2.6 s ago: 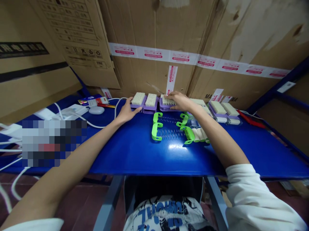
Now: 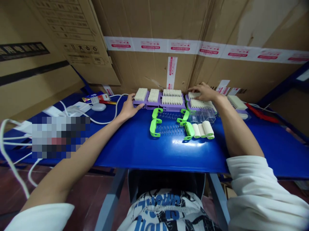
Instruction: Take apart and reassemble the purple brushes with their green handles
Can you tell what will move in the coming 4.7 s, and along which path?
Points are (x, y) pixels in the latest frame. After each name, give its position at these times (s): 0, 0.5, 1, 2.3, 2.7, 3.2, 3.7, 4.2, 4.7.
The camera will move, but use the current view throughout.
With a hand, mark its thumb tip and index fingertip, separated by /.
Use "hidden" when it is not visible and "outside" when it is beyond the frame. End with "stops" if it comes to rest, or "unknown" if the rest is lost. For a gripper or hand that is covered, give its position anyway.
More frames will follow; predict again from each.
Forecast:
purple brush with white bristles: (196, 96) (197, 96) (204, 82) (162, 96) (165, 97) (170, 108) (169, 109) (167, 100) (164, 98)
green handle with spring: hidden hidden (203, 71) (176, 95) (183, 89) (188, 100) (192, 111) (189, 103) (192, 80)
left hand: (143, 105)/(137, 95) (143, 106)/(136, 95) (142, 99)/(132, 87) (170, 115)/(161, 84) (169, 118)/(162, 86) (168, 124)/(170, 96) (168, 125)/(170, 99) (167, 119)/(164, 89) (165, 117)/(162, 88)
right hand: (193, 99)/(187, 91) (192, 99)/(184, 94) (209, 71)/(206, 67) (176, 100)/(164, 84) (179, 101)/(167, 81) (174, 93)/(177, 95) (172, 99)/(177, 98) (173, 113)/(164, 84) (183, 101)/(174, 69)

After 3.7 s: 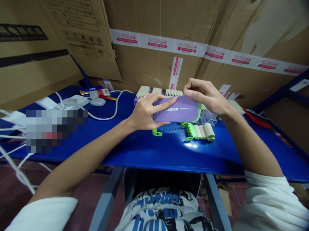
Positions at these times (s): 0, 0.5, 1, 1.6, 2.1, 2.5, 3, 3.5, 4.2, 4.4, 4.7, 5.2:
purple brush with white bristles: (176, 109) (173, 100) (170, 97) (152, 80) (156, 83) (143, 79) (120, 69) (128, 75) (151, 88) (153, 84) (174, 76) (163, 88)
green handle with spring: (199, 112) (196, 105) (201, 82) (196, 149) (194, 149) stops
clear plastic cap: hidden hidden hidden hidden (148, 109) (162, 107) (217, 99) (207, 116) hidden hidden hidden (208, 117)
white lint roller with green ends: hidden hidden hidden hidden hidden (162, 105) (141, 88) (147, 94) (171, 106) (175, 99) (188, 89) (179, 94)
left hand: (171, 125)/(176, 99) (171, 119)/(171, 88) (169, 116)/(168, 87) (157, 99)/(143, 71) (160, 95)/(151, 79) (148, 83)/(149, 83) (126, 68)/(131, 70) (136, 75)/(137, 75) (150, 82)/(161, 87) (143, 78)/(168, 91) (158, 92)/(152, 76) (166, 107)/(163, 94)
right hand: (182, 99)/(185, 98) (179, 113)/(173, 83) (189, 102)/(184, 70) (188, 161)/(190, 139) (187, 158)/(191, 129) (152, 114)/(160, 93) (211, 109)/(208, 88) (200, 122)/(195, 112) (167, 115)/(164, 95) (158, 105)/(153, 87) (172, 97)/(172, 71) (169, 102)/(157, 96)

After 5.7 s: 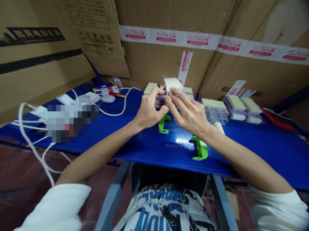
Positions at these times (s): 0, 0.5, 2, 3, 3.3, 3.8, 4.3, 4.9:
purple brush with white bristles: (172, 89) (188, 79) (177, 82) (164, 96) (202, 66) (209, 94) (206, 95) (211, 95)
white lint roller with green ends: (180, 93) (173, 97) (211, 128) stops
left hand: (168, 107)/(166, 98) (173, 106)/(168, 85) (174, 101)/(159, 86) (166, 95)/(165, 88) (152, 84)/(149, 81) (153, 96)/(147, 85) (154, 99)/(148, 86) (151, 102)/(148, 87)
right hand: (173, 104)/(164, 97) (176, 98)/(164, 90) (213, 130)/(215, 115) (163, 103)/(136, 76) (202, 88)/(200, 58) (206, 95)/(205, 86) (206, 98)/(204, 90) (197, 101)/(193, 94)

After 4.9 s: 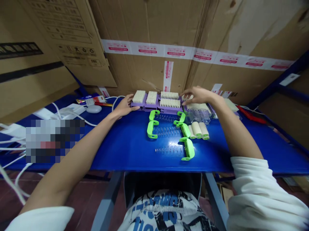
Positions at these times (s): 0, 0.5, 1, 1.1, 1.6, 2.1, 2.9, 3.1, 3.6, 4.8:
purple brush with white bristles: (197, 107) (197, 106) (196, 106) (196, 106) (197, 80) (171, 90) (180, 107) (185, 110) (193, 126) (217, 101)
green handle with spring: hidden hidden hidden hidden (191, 71) (154, 89) (156, 104) (158, 107) (165, 127) (131, 140)
left hand: (140, 108)/(135, 94) (143, 110)/(138, 95) (143, 109)/(135, 92) (143, 109)/(134, 92) (151, 100)/(147, 80) (161, 96)/(158, 74) (161, 117)/(167, 94) (162, 122)/(168, 97) (171, 150)/(177, 115) (147, 159)/(139, 126)
right hand: (182, 105)/(179, 98) (178, 108)/(170, 98) (192, 111)/(189, 104) (193, 110)/(191, 105) (200, 79)/(199, 72) (170, 108)/(166, 72) (179, 124)/(172, 91) (185, 129)/(176, 95) (192, 141)/(179, 112) (212, 119)/(216, 82)

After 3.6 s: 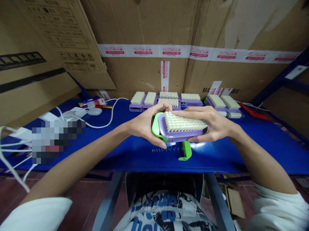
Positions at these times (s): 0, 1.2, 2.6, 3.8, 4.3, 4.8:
purple brush with white bristles: (183, 126) (211, 99) (199, 106) (191, 116) (189, 119) (216, 154)
green handle with spring: (158, 127) (124, 141) (142, 146) (146, 145) (149, 147) (148, 148)
clear plastic cap: hidden (226, 121) (215, 123) hidden hidden (249, 188)
left hand: (164, 150)/(170, 115) (141, 160)/(133, 127) (151, 157)/(147, 135) (155, 157)/(150, 135) (158, 160)/(155, 141) (155, 157)/(156, 141)
right hand: (187, 141)/(171, 112) (208, 118)/(209, 80) (198, 123)/(194, 91) (190, 132)/(184, 100) (189, 134)/(180, 103) (221, 178)/(207, 135)

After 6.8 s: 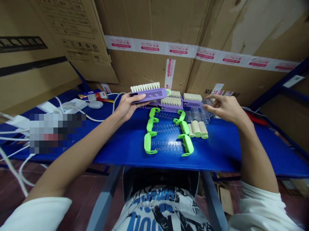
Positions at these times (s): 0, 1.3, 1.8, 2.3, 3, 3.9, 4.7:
purple brush with white bristles: (148, 92) (152, 96) (160, 84) (149, 79) (148, 81) (147, 85) (144, 84)
clear plastic cap: (208, 105) (202, 110) stops
white lint roller with green ends: (168, 92) (172, 97) (174, 87) (154, 91) (152, 93) (145, 98) (192, 61)
left hand: (146, 96)/(145, 92) (150, 99)/(149, 94) (151, 94)/(146, 86) (149, 96)/(145, 83) (147, 98)/(146, 86) (144, 98)/(145, 89) (149, 96)/(137, 85)
right hand: (202, 106)/(204, 102) (201, 109)/(202, 90) (169, 93)/(164, 81) (152, 90)/(141, 85) (151, 90)/(143, 89) (151, 96)/(142, 95) (190, 64)/(190, 38)

